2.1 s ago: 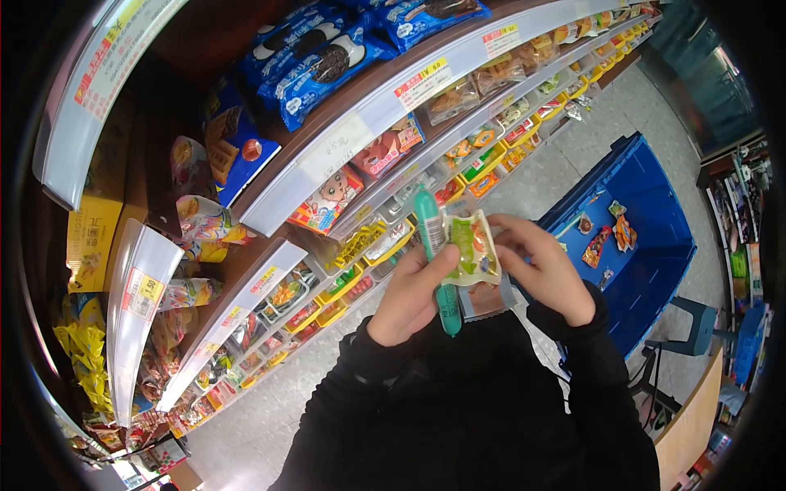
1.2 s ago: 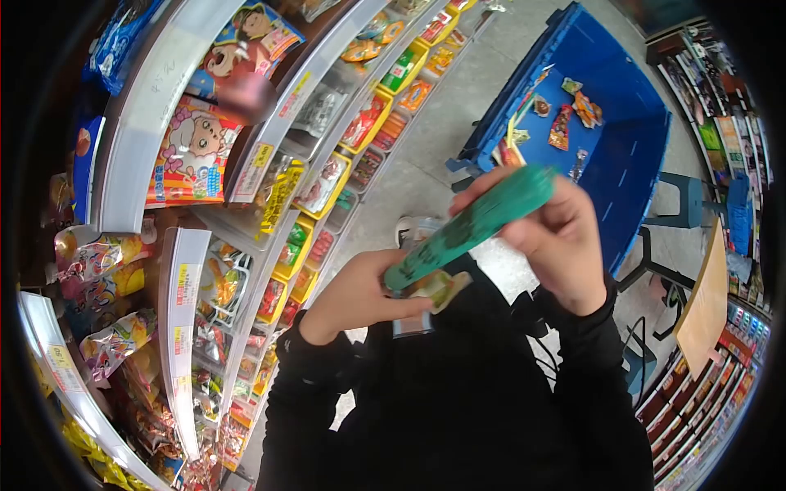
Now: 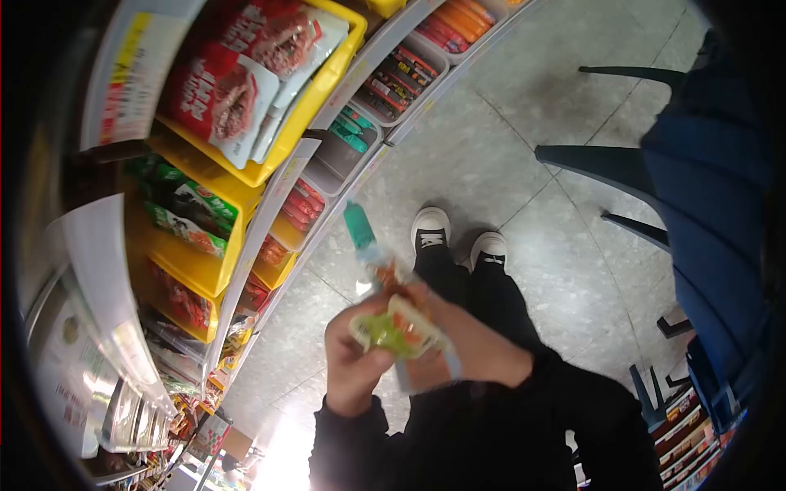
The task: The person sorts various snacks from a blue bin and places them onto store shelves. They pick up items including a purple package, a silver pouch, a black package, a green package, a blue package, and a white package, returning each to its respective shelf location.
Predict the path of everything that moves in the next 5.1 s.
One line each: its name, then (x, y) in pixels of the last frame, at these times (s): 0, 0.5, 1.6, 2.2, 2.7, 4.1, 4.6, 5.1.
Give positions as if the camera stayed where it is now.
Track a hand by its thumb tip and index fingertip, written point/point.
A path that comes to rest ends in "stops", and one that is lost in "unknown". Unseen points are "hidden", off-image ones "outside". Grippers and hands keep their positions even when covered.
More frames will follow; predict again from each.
small green and white snack packet: (397, 331) (331, 234) hidden hidden hidden hidden hidden hidden
clear packet of brown meat snack: (405, 313) (347, 229) hidden hidden hidden hidden hidden hidden
left hand: (388, 360)/(392, 301) (317, 242)/(323, 210) unknown
right hand: (405, 352)/(400, 300) (332, 164)/(337, 159) unknown

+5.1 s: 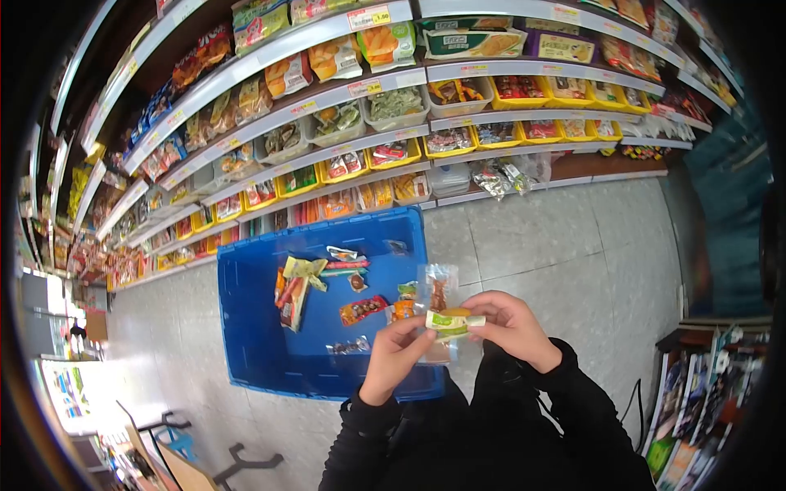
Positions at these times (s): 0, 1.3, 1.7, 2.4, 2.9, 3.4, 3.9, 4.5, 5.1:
small green and white snack packet: (453, 323) (478, 169) (434, 142) (433, 135) (446, 146) (431, 143) (399, 178) (363, 152) hidden
clear packet of brown meat snack: (437, 304) (468, 171) (426, 145) (420, 125) (433, 123) (400, 132) (387, 175) (347, 168) (332, 173)
left hand: (432, 335)/(435, 319) (465, 183)/(467, 184) (424, 152)/(428, 155) (414, 136)/(414, 144) (427, 134)/(424, 143) (390, 128)/(402, 150) (393, 185)/(393, 191) (359, 174)/(355, 174) (341, 182)/(340, 177)
right hand: (473, 325)/(464, 306) (494, 161)/(482, 161) (449, 131)/(440, 135) (456, 145)/(448, 142) (448, 134)/(452, 151) (436, 130)/(433, 146) (405, 170)/(402, 179) (369, 150)/(362, 146) (326, 123)/(331, 117)

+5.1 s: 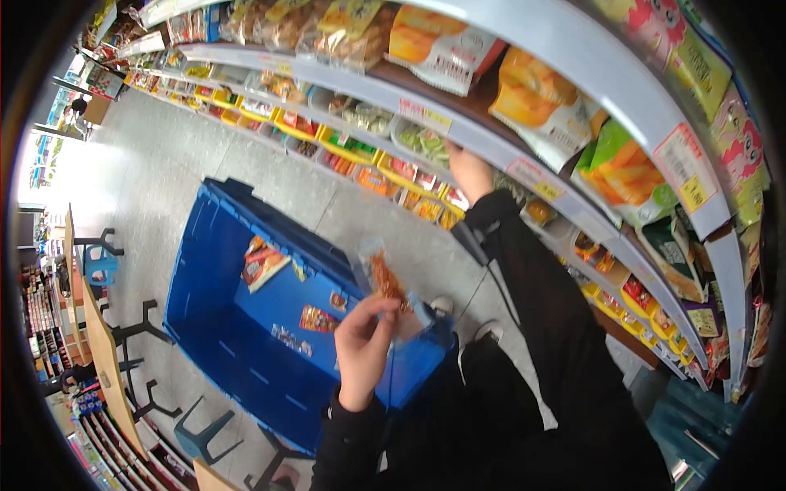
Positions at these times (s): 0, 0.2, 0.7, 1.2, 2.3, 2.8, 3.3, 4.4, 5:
clear packet of brown meat snack: (389, 285) (401, 288) (555, 394) (653, 454) (669, 410) (688, 356) hidden hidden hidden
left hand: (391, 315)/(395, 304) (404, 317)/(404, 300) (527, 404)/(531, 336) (645, 436)/(634, 442) (661, 424)/(663, 415) (663, 389)/(664, 386) (667, 385)/(667, 383) (436, 432)/(439, 423) (373, 440)/(373, 420)
right hand: (439, 140)/(451, 130) (449, 160)/(459, 152) (577, 409)/(576, 375) (652, 455)/(661, 446) (662, 423)/(663, 418) (693, 353)/(693, 351) (693, 356)/(697, 353) (562, 465)/(561, 457) (393, 465)/(394, 457)

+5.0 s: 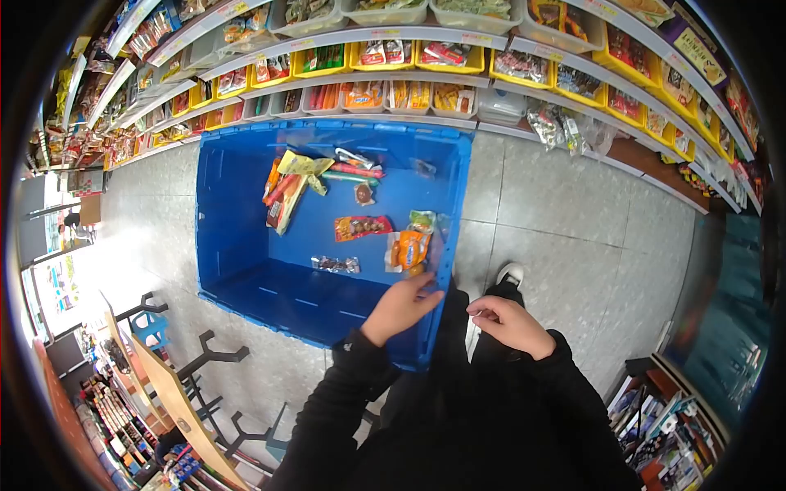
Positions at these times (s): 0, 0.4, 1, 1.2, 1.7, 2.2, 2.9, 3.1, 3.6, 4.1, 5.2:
red and orange snack packet: (362, 227) (362, 227) (362, 227) (362, 227) (355, 226) (284, 223) (240, 217) (240, 216) (241, 215) (246, 194) (247, 196)
cream and brown biscuit package: (287, 204) (287, 204) (287, 204) (287, 204) (287, 204) (287, 204) (284, 198) (289, 201) (278, 209) (261, 209) (234, 215)
red sausage stick: (279, 190) (279, 190) (279, 190) (279, 190) (279, 190) (279, 190) (283, 191) (290, 195) (277, 207) (256, 205) (220, 203)
left hand: (441, 295)/(433, 275) (438, 304)/(433, 278) (311, 312)/(317, 299) (296, 291)/(305, 278) (293, 240)/(303, 238) (284, 214)/(295, 216) (241, 212)/(248, 210) (240, 211)/(246, 209) (240, 209)/(247, 208) (238, 210)/(263, 198) (210, 205)/(247, 192)
right hand: (477, 321)/(474, 311) (467, 343)/(466, 332) (358, 386)/(358, 371) (340, 325)/(343, 308) (361, 220)/(362, 214) (276, 237)/(281, 220) (281, 180)/(305, 188) (284, 188)/(298, 195) (271, 202)/(275, 193) (241, 208)/(265, 186) (342, 178)/(343, 175)

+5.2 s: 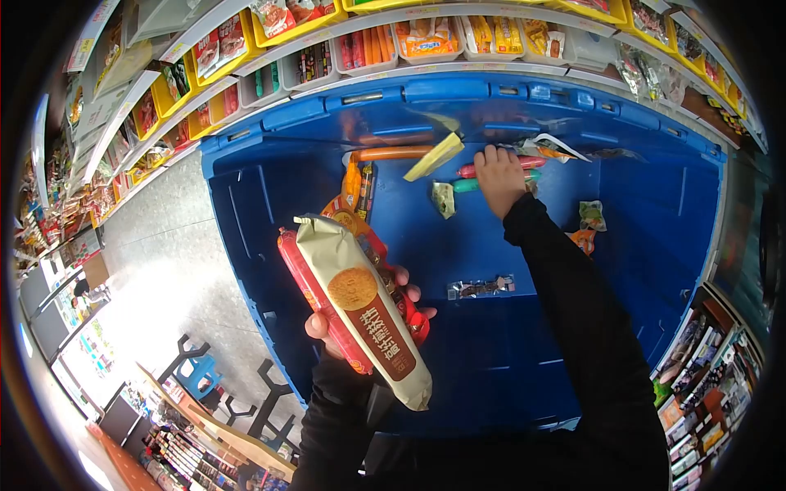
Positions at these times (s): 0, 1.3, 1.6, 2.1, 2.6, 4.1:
red and orange snack packet: (378, 260) (483, 466) (483, 482) outside outside hidden
cream and brown biscuit package: (362, 309) (536, 455) (541, 465) outside outside (82, 308)
red sausage stick: (322, 301) (508, 441) (512, 456) outside outside (67, 294)
red sausage stick: (501, 166) (546, 422) (541, 444) outside outside (76, 292)
green sausage stick: (496, 182) (561, 473) outside outside outside (79, 309)
left hand: (309, 323)/(384, 258) (526, 464)/(542, 392) (531, 470)/(549, 415) outside outside (57, 312)/(84, 276)
right hand: (486, 169)/(487, 163) outside/(580, 468) outside outside outside (73, 290)/(85, 252)

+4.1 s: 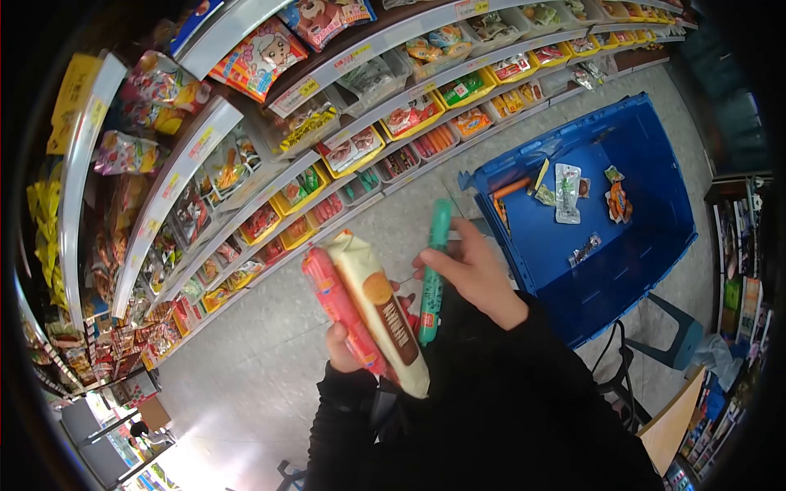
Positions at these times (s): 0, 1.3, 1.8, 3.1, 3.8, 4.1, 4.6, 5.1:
red and orange snack packet: hidden (332, 226) (327, 224) (316, 216) (327, 303) (316, 309) (310, 276) (297, 257)
cream and brown biscuit package: (378, 313) (328, 242) (328, 241) (333, 244) (313, 294) (303, 301) (298, 265) (295, 256)
red sausage stick: (334, 313) (314, 236) (315, 235) (320, 239) (297, 287) (286, 292) (286, 257) (285, 249)
red sausage stick: (345, 311) (328, 222) (327, 225) (339, 209) (332, 279) (339, 269) (327, 217) (328, 203)
green sausage stick: (434, 273) (356, 188) (352, 184) (348, 192) stops
left hand: (336, 325)/(380, 277) (311, 239)/(337, 242) (314, 237)/(333, 240) (325, 243)/(340, 241) (298, 287)/(323, 282) (287, 291)/(308, 286) (288, 258)/(306, 260) (286, 254)/(303, 258)
right hand: (427, 254)/(434, 223) (359, 199)/(361, 191) (356, 190)/(359, 185) (352, 244)/(347, 238) (347, 302)/(345, 293) (347, 275)/(342, 272) (329, 228)/(331, 221) (328, 207)/(331, 199)

